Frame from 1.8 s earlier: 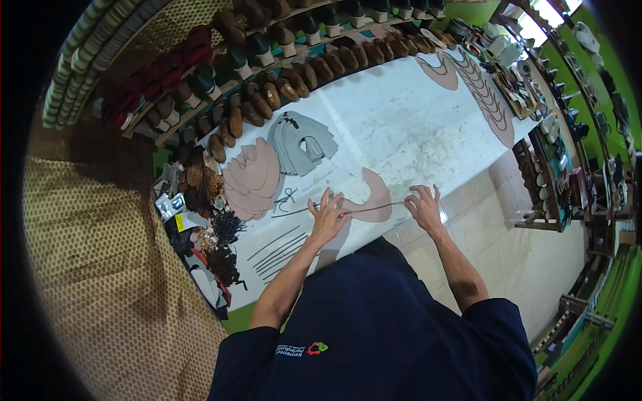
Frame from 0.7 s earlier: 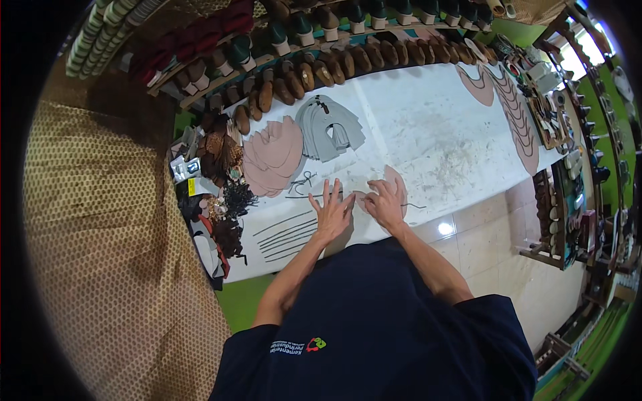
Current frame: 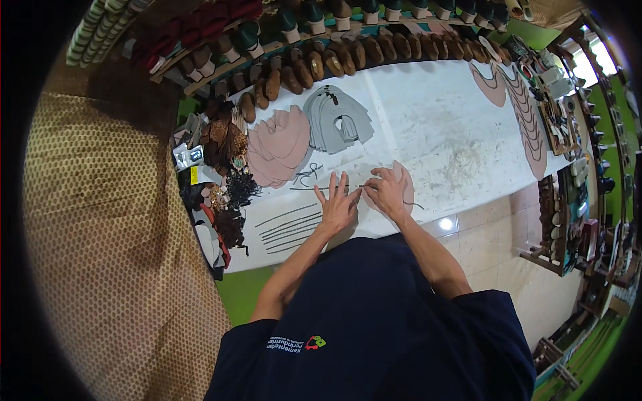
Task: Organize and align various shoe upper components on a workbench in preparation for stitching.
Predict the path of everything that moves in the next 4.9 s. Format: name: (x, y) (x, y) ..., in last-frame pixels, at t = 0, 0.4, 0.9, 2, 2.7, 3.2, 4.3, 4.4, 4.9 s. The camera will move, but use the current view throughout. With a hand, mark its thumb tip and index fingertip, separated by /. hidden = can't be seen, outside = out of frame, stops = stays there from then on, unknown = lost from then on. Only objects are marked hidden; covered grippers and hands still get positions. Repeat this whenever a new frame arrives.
left hand: (353, 205)/(360, 191) (353, 204)/(361, 188) (355, 204)/(361, 187) (359, 202)/(365, 188) (364, 205)/(369, 190) (367, 205)/(370, 190) (368, 209)/(375, 191) stops
right hand: (366, 189)/(367, 186) (366, 188)/(368, 186) (376, 192)/(380, 188) (378, 193)/(381, 194) (378, 196)/(381, 192) (382, 198)/(385, 197) (381, 198)/(383, 198) (381, 200)/(384, 199) (389, 207)/(393, 206)

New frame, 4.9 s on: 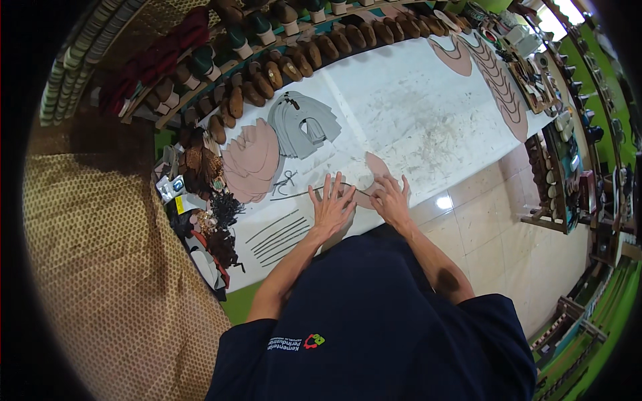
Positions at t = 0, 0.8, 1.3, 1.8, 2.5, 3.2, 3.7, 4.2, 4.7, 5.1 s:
left hand: (354, 204)/(354, 187) (353, 207)/(358, 188) (360, 211)/(359, 188) (362, 211)/(360, 189) stops
right hand: (371, 200)/(375, 198) (372, 197)/(374, 196) (374, 194)/(375, 192) (374, 191)/(374, 189) (373, 188)/(373, 187) (387, 187)/(387, 186) (397, 182)/(398, 177) (387, 187)/(386, 181) (382, 180)/(383, 177) (379, 179)/(381, 175)

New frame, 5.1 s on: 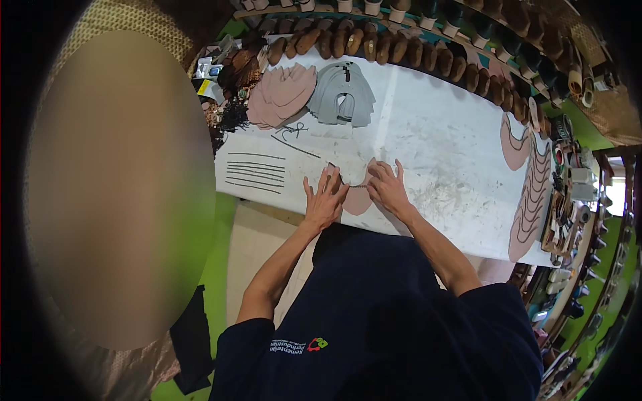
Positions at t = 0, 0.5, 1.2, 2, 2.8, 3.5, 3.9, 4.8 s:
left hand: (339, 202)/(350, 184) (353, 204)/(352, 185) (362, 205)/(358, 184) (364, 206)/(360, 183) unknown
right hand: (368, 187)/(372, 186) (368, 186)/(372, 184) (369, 184)/(371, 181) (371, 183)/(375, 179) (379, 184)/(379, 180) (377, 176)/(379, 171) (377, 173)/(378, 169) (375, 170)/(375, 168)

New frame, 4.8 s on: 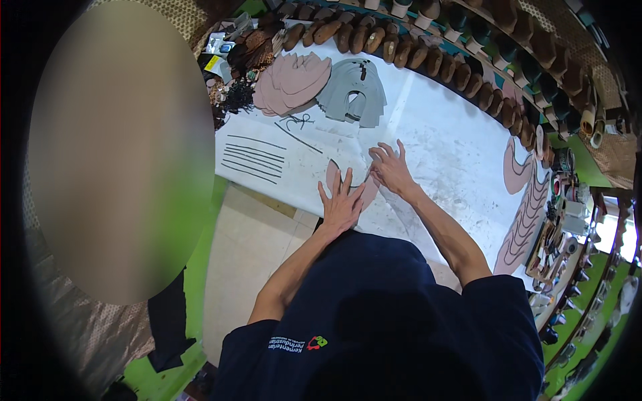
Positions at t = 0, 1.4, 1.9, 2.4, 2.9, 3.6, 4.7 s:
right hand: (375, 173)/(375, 171) (377, 174)/(377, 168) (377, 166)/(379, 163) (375, 164)/(377, 163) (375, 164)/(376, 162) (377, 162)/(379, 161) (370, 192)/(363, 180)

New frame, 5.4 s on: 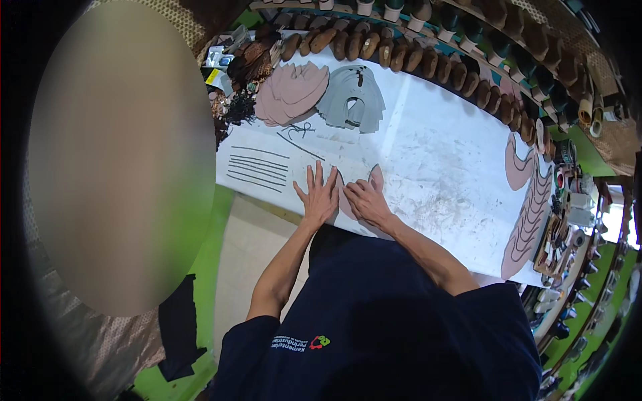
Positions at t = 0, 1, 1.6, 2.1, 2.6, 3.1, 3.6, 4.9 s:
pink U-shaped shoe upper: (352, 205) (354, 201) (386, 213) (448, 252) (472, 257) (494, 229) (505, 209) (508, 184)
thin black trim strip: (354, 190) (355, 190) (389, 202) (451, 242) (476, 249) (498, 221) (507, 199) (511, 176)
left hand: (336, 190)/(334, 168) (337, 189)/(333, 183) (370, 189)/(367, 186) (431, 223)/(429, 220) (456, 231)/(453, 226) (476, 203)/(473, 199) (485, 181)/(483, 178) (487, 157)/(485, 156)
right hand: (352, 201)/(346, 188) (379, 191)/(382, 192) (414, 210)/(416, 210) (463, 246)/(466, 244) (486, 248)/(487, 246) (505, 225)/(507, 223) (516, 206)/(517, 202) (517, 186)/(517, 185)

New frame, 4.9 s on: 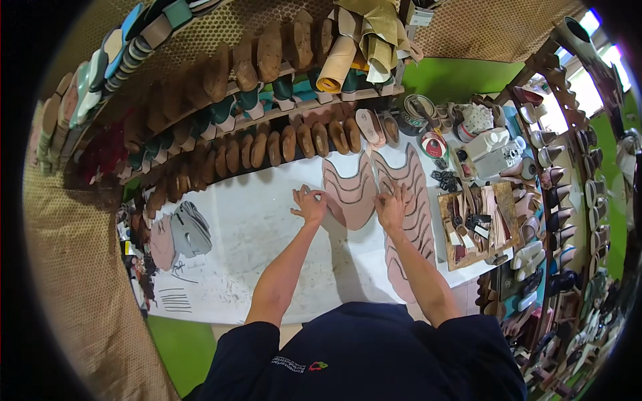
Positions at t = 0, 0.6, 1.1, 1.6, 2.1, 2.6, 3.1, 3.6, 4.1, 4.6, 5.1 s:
pink shoe upper with pale backing: (162, 239) (162, 239) (162, 239) (162, 239) (162, 239) (162, 239) (162, 239) (162, 239) (161, 236) (155, 229) (132, 206)
left hand: (326, 196)/(325, 196) (335, 205)/(328, 192) (344, 221)/(338, 204) (332, 254)/(331, 242) (282, 275)/(278, 274) (243, 304)/(239, 303) (200, 301)/(194, 295) (182, 278)/(176, 265) unknown
right hand: (376, 200)/(378, 199) (367, 210)/(369, 201) (360, 222)/(364, 209) (359, 261)/(361, 257) (340, 286)/(348, 278) (301, 311)/(306, 309) (229, 292)/(231, 289) (179, 257)/(178, 252) (176, 250)/(177, 246) (162, 217)/(163, 212) (143, 206)/(141, 202)

